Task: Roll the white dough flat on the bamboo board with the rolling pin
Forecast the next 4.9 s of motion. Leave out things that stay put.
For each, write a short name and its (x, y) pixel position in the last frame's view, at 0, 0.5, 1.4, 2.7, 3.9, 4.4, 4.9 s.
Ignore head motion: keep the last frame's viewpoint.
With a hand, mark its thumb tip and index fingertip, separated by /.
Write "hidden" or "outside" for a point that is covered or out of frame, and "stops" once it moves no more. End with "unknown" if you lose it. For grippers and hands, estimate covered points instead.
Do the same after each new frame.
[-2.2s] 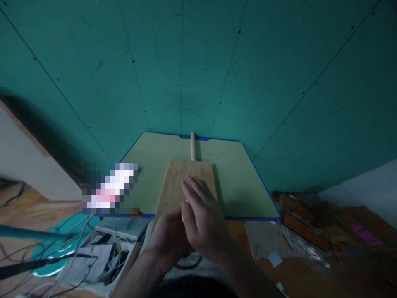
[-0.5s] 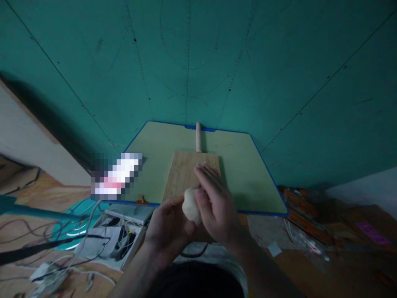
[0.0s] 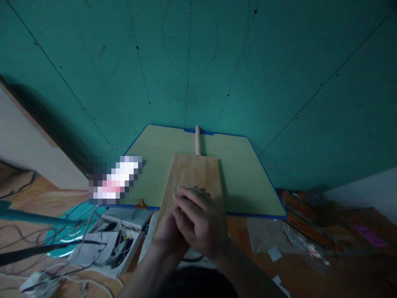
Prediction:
white dough: (191, 202) (190, 197) (196, 185) (194, 182) (195, 181) (195, 172) (195, 178)
wooden rolling pin: (198, 142) (198, 142) (201, 134) (193, 185) (195, 174) (194, 167) (194, 172)
right hand: (176, 215)/(171, 198) (197, 185)/(191, 177) (201, 141)/(204, 142) (200, 182)/(211, 184) (204, 162)/(203, 164) (205, 154)/(205, 157) (205, 165)/(205, 166)

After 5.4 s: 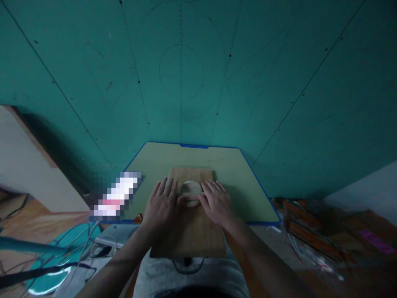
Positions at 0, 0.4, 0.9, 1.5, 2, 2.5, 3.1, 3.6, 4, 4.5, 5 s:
wooden rolling pin: (190, 198) (191, 211) (191, 199) (191, 184) (190, 180) (190, 193) (191, 200) (190, 183) (190, 178) (191, 189) (190, 201)
left hand: (181, 197)/(176, 184) (177, 229)/(176, 208) (181, 199)/(179, 186) (183, 169)/(179, 164) (182, 164)/(178, 161) (182, 193)/(178, 180) (181, 214)/(176, 193) (183, 172)/(177, 164) (183, 164)/(175, 159) (182, 184)/(177, 174) (180, 224)/(175, 201)
right hand: (200, 194)/(200, 184) (205, 228)/(204, 205) (202, 199)/(202, 184) (200, 171)/(200, 171) (199, 166)/(200, 170) (197, 194)/(201, 181) (200, 214)/(202, 192) (197, 173)/(201, 166) (196, 167)/(199, 164) (196, 188)/(199, 178) (204, 223)/(204, 197)

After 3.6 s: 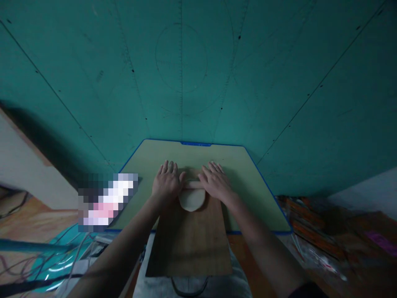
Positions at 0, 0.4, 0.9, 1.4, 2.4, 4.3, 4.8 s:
white dough: (192, 197) (192, 195) (193, 193) (192, 195) (192, 198) (193, 197) (188, 186)
wooden rolling pin: (192, 185) (191, 179) (192, 192) (192, 207) (192, 177) (187, 184) (200, 188)
left hand: (183, 173)/(177, 165) (184, 165)/(175, 158) (182, 188)/(177, 176) (180, 234)/(174, 208) (185, 163)/(177, 155) (183, 172)/(178, 170) (205, 211)/(205, 190)
right hand: (199, 175)/(203, 166) (198, 167)/(201, 163) (198, 192)/(201, 179) (206, 231)/(206, 203) (197, 166)/(200, 161) (190, 169)/(190, 162) (201, 179)/(197, 172)

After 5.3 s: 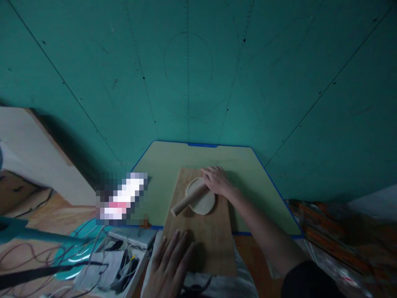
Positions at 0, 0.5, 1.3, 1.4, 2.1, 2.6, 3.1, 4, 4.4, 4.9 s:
white dough: (201, 197) (218, 201) (208, 195) (208, 195) (208, 193) (207, 194) (208, 196) (208, 192) (214, 193) (208, 192)
wooden rolling pin: (193, 197) (213, 194) (208, 187) (210, 188) (206, 205) (206, 198) (201, 182) (206, 202) (211, 205) (222, 187)
bamboo cutting board with metal handle: (198, 214) (203, 219) (193, 202) (194, 202) (197, 201) stops
left hand: (195, 277)/(194, 244) (177, 250)/(185, 207) (155, 192)/(157, 183) (167, 177)/(166, 170) (196, 208)/(195, 191) (199, 204)/(193, 193) (189, 169)/(187, 167) (195, 210)/(192, 191) (206, 185)/(208, 178) (216, 161)/(215, 163)
right hand: (205, 174)/(201, 170) (235, 186)/(235, 183) (223, 192)/(228, 181) (222, 192)/(226, 181) (221, 201)/(222, 187) (217, 194)/(217, 180) (204, 165)/(204, 162) (220, 215)/(219, 195) (212, 226)/(222, 202) (232, 181)/(232, 181)

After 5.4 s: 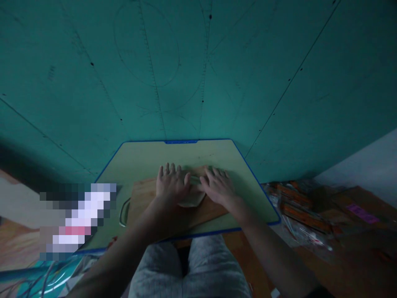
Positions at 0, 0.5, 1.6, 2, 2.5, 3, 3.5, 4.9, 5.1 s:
wooden rolling pin: (195, 189) (196, 206) (202, 213) (186, 197) (176, 192) (180, 193) (184, 205) (194, 181) (193, 180)
left hand: (190, 179)/(186, 175) (195, 240)/(191, 213) (176, 230)/(189, 216) (173, 214)/(176, 199) (166, 198)/(162, 191) (169, 197)/(162, 187) (168, 194)/(164, 183) (190, 151)/(187, 156) (189, 151)/(186, 156)
right hand: (200, 180)/(204, 171) (202, 181)/(203, 168) (214, 187)/(214, 197) (189, 173)/(187, 172) (170, 166)/(170, 163) (180, 170)/(179, 159) (196, 218)/(197, 196) (206, 168)/(206, 169) (205, 169)/(205, 170)

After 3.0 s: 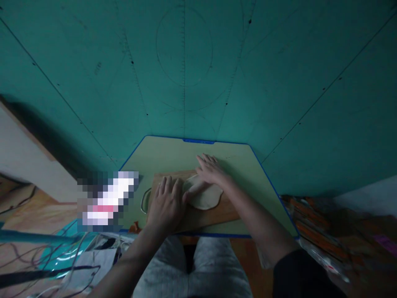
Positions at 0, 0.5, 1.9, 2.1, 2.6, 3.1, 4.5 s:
wooden rolling pin: (195, 190) (200, 203) (209, 181) (208, 180) (204, 191) (214, 206) (211, 200)
left hand: (186, 192)/(180, 182) (186, 190)/(182, 179) (208, 151)/(204, 155) (207, 151)/(203, 155) (196, 185)/(194, 179) (206, 241)/(208, 212) (209, 226)/(211, 200)
right hand: (196, 168)/(196, 158) (211, 217)/(213, 196) (223, 169)/(222, 171) (222, 170)/(221, 171) (214, 179)/(216, 168) (223, 189)/(219, 177) (206, 175)/(203, 166)

